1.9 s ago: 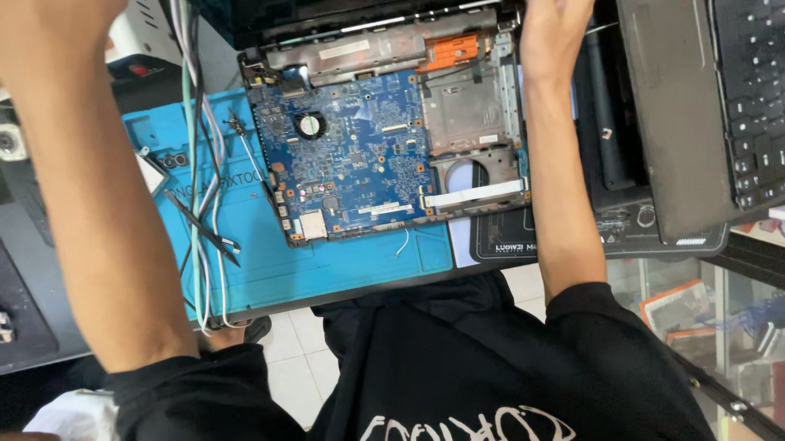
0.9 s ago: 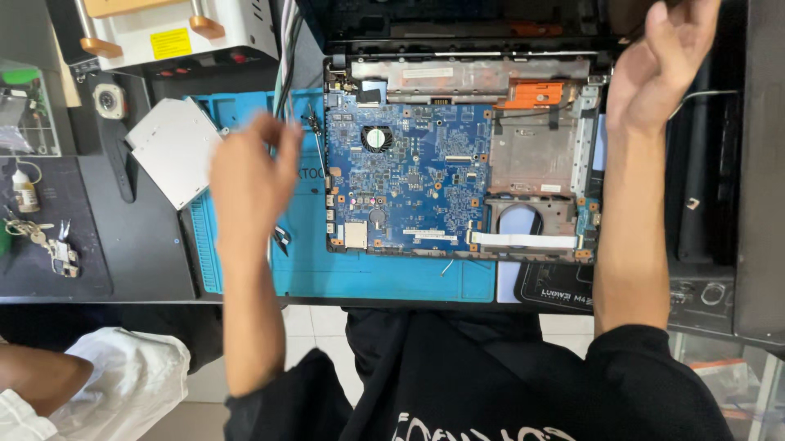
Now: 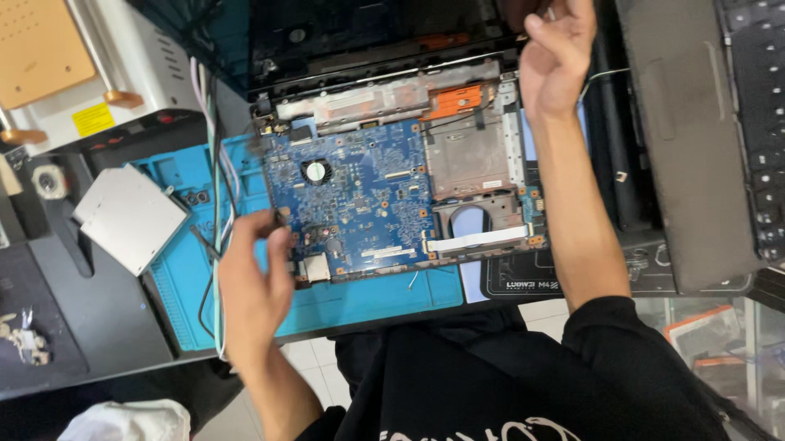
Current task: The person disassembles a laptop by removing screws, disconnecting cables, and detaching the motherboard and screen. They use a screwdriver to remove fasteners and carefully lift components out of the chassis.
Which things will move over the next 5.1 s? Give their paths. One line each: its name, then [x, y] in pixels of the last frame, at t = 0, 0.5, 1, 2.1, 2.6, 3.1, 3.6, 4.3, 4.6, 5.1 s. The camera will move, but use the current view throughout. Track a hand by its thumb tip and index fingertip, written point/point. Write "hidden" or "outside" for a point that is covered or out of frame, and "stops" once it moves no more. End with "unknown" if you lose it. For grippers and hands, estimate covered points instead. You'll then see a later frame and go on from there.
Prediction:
black-handled screwdriver: [269, 190] [404, 143] [404, 141] [396, 144] [396, 144] [396, 145] [379, 142] [386, 110] [430, 63] [443, 56]
black laptop screen: [356, 34] [332, 23] [338, 24] [338, 24] [338, 24] [338, 24] [338, 24] [342, 20] outside outside
left hand: [283, 229]/[276, 220] [398, 159]/[395, 153] [397, 156]/[392, 149] [395, 156]/[389, 150] [396, 156]/[391, 150] [397, 157]/[392, 150] [390, 152]/[387, 148] [432, 102]/[433, 88] [484, 49]/[493, 42] [498, 26]/[510, 27]
right hand: [533, 25]/outside [531, 23]/outside [528, 37]/[536, 19] [476, 95]/[470, 78] [466, 100]/[465, 79] [473, 89]/[471, 70] [544, 20]/outside [527, 23]/[528, 3] [527, 21]/[527, 14] [530, 19]/[529, 11]

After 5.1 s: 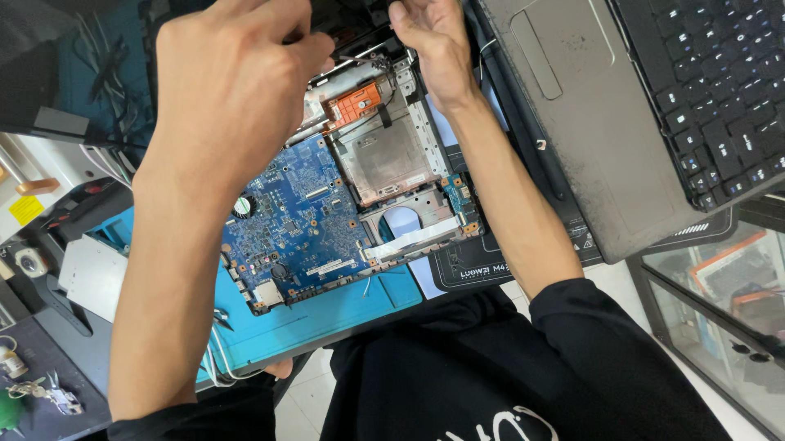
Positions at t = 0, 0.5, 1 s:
black-handled screwdriver: [334, 66] [354, 56] [366, 47]
left hand: [296, 61]/[312, 56] [322, 53]/[322, 50] [315, 35]/[313, 37]

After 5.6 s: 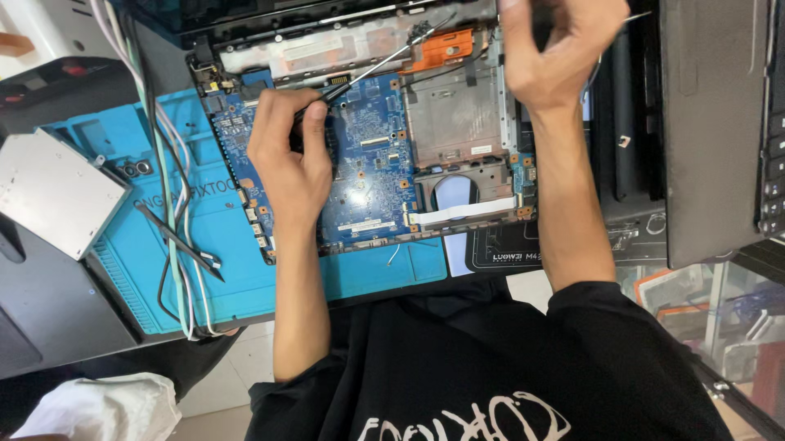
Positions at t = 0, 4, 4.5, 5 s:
black laptop screen: [307, 10] hidden outside outside
left hand: [318, 102]/[315, 98] outside/[564, 4] outside outside

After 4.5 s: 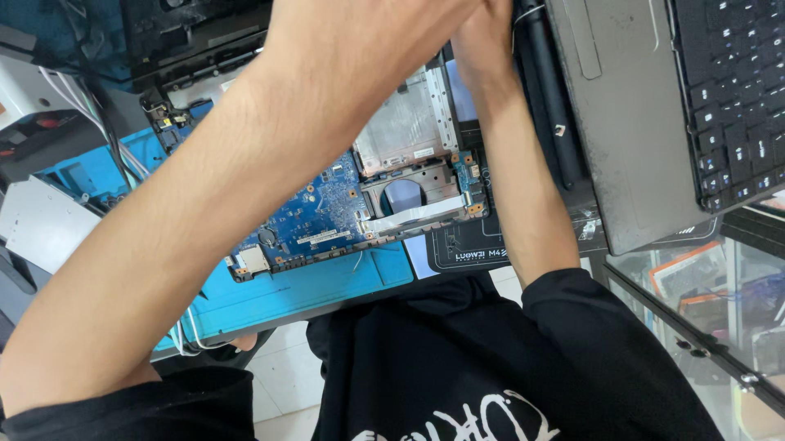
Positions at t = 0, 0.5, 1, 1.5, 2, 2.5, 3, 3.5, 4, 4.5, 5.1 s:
black-handled screwdriver: hidden hidden [284, 79] [277, 96] [278, 96] [290, 91] [275, 96] [247, 108] [241, 111] [175, 112] [132, 265]
black laptop screen: [172, 34] [128, 23] [239, 11] [257, 14] [261, 12] [254, 10] [246, 22] stops
left hand: outside/[428, 13] outside [267, 98]/[264, 93] [276, 103]/[272, 107] [277, 105]/[273, 109] [278, 104]/[277, 107] [266, 106]/[267, 105] [247, 109]/[251, 109] [248, 112]/[250, 112] [198, 123]/[220, 123] [161, 277]/[166, 275]
right hand: outside outside outside outside outside outside outside outside [340, 51]/[348, 14] [338, 147]/[326, 100] [337, 161]/[319, 104]

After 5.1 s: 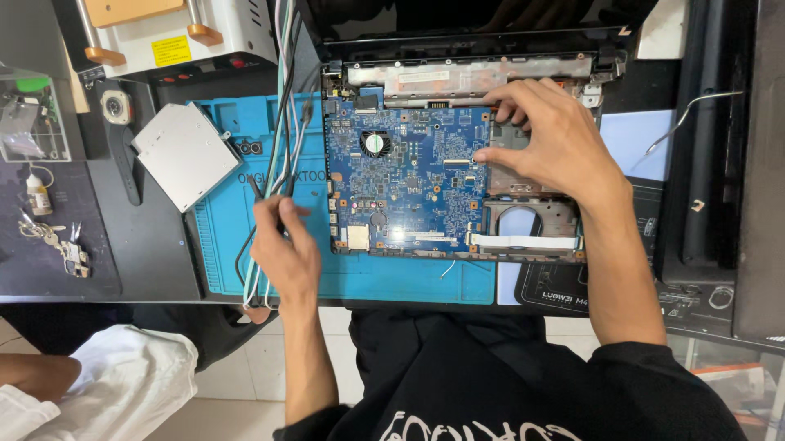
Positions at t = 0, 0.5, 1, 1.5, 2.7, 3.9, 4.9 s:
black-handled screwdriver: [292, 178] [293, 204] [309, 192] stops
black display cable: hidden hidden hidden hidden hidden [354, 87] [371, 78]
left hand: [286, 201]/[287, 201] [298, 222]/[292, 233] [338, 197]/[326, 179] [363, 121]/[364, 90] [371, 96]/[371, 96] [322, 53]/[325, 53] [347, 71]/[345, 66]
right hand: [479, 159]/[489, 105] [488, 149]/[493, 97] [492, 141]/[495, 105] [493, 140]/[491, 108] [475, 157]/[480, 107] stops

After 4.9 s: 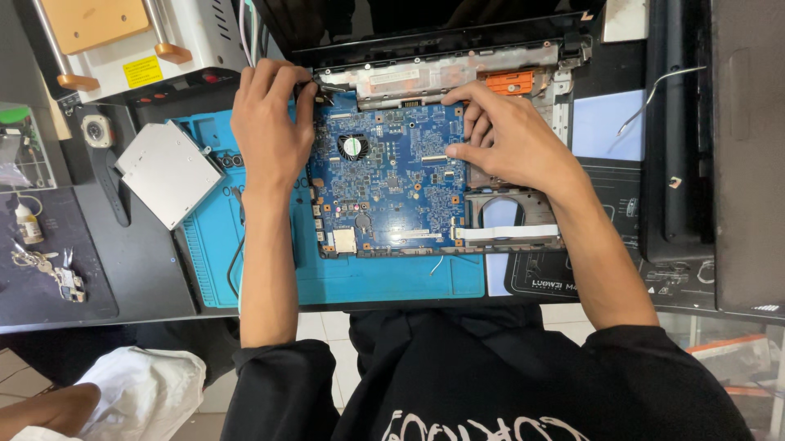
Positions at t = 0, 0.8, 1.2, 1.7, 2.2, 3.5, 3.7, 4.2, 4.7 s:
left hand: [309, 84]/[305, 79] [284, 186]/[286, 175] [295, 192]/[296, 180] [316, 208]/[312, 188] [318, 206]/[313, 185] [461, 234]/[461, 230] stops
right hand: [447, 155]/[447, 106] [454, 147]/[449, 106] [457, 144]/[449, 106] stops

